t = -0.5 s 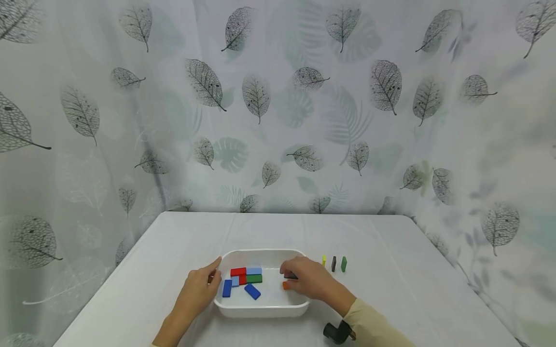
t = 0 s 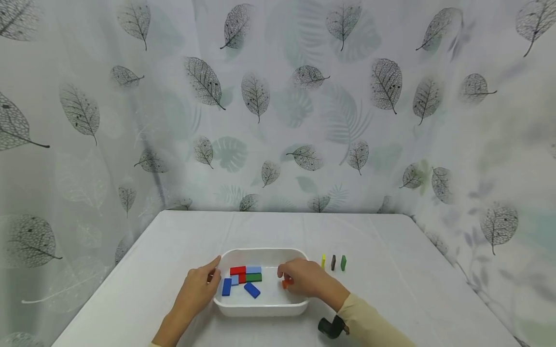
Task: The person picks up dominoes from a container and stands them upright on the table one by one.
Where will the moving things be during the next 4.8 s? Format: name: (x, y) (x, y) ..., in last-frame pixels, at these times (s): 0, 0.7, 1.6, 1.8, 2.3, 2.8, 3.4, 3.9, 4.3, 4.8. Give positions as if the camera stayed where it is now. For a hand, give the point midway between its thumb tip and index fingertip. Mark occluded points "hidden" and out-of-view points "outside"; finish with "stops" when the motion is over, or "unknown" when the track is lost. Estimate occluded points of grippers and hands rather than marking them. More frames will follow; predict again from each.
orange domino: (285, 284) (285, 283) (285, 281) (285, 279) (284, 277) (284, 270) (287, 261) (293, 254) (300, 250) (310, 245)
right hand: (286, 286) (287, 285) (285, 283) (285, 282) (284, 280) (282, 274) (286, 264) (293, 256) (300, 252) (309, 248)

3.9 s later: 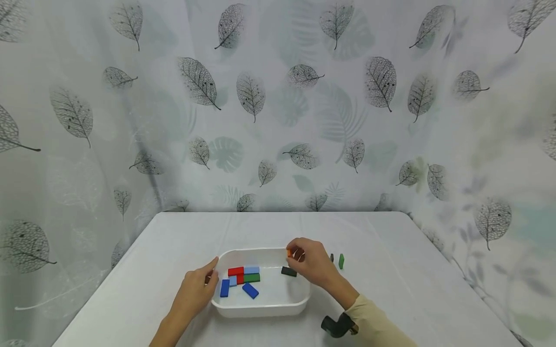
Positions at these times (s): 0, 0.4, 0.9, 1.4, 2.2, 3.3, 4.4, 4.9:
orange domino: (289, 254) (297, 250) (307, 244) (320, 240) (341, 239) (351, 247) (350, 258) (351, 258)
right hand: (290, 256) (297, 251) (306, 247) (320, 242) (342, 240) (352, 247) (351, 258) (352, 259)

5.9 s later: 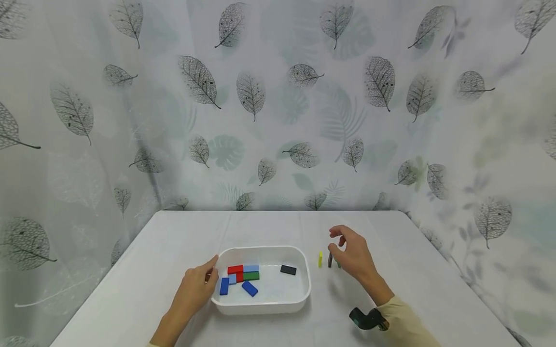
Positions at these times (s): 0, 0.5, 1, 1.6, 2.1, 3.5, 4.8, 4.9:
black domino: (288, 270) (288, 270) (288, 270) (283, 269) hidden hidden (280, 259) (280, 258)
right hand: (333, 238) (307, 245) (287, 260) (281, 268) (282, 271) (281, 266) (277, 262) (277, 261)

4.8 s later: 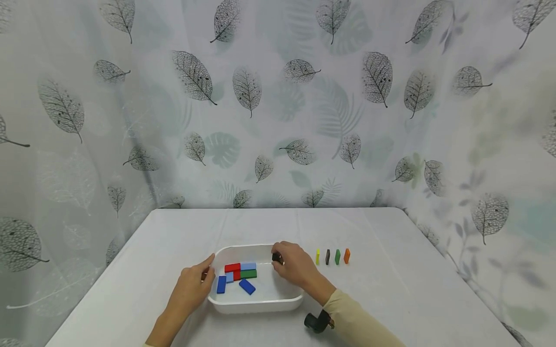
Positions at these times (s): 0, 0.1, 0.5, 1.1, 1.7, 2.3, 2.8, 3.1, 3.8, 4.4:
black domino: (277, 257) (277, 256) (279, 254) (289, 247) (303, 241) (319, 236) (327, 235) (335, 231) (351, 233) (357, 241)
right hand: (274, 260) (275, 259) (276, 255) (284, 249) (300, 243) (316, 238) (325, 236) (334, 232) (351, 233) (357, 240)

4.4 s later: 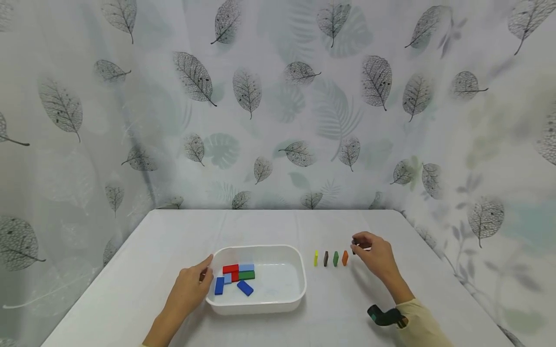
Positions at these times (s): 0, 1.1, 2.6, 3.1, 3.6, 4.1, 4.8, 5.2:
black domino: (355, 243) (355, 254) hidden (355, 257) stops
right hand: (355, 242) (356, 253) (323, 233) (275, 258) (250, 282) (245, 285) stops

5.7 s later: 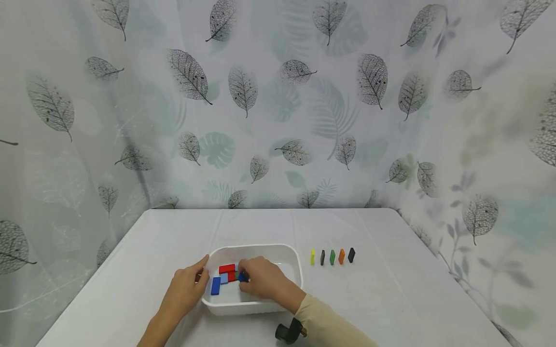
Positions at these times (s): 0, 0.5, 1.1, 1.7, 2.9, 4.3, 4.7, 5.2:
dark blue domino: (243, 277) (252, 268) (261, 260) (277, 254) (322, 235) (362, 242) (361, 247) (362, 250)
right hand: (243, 281) (250, 272) (259, 265) (275, 257) (321, 237) (362, 242) (362, 247) (362, 249)

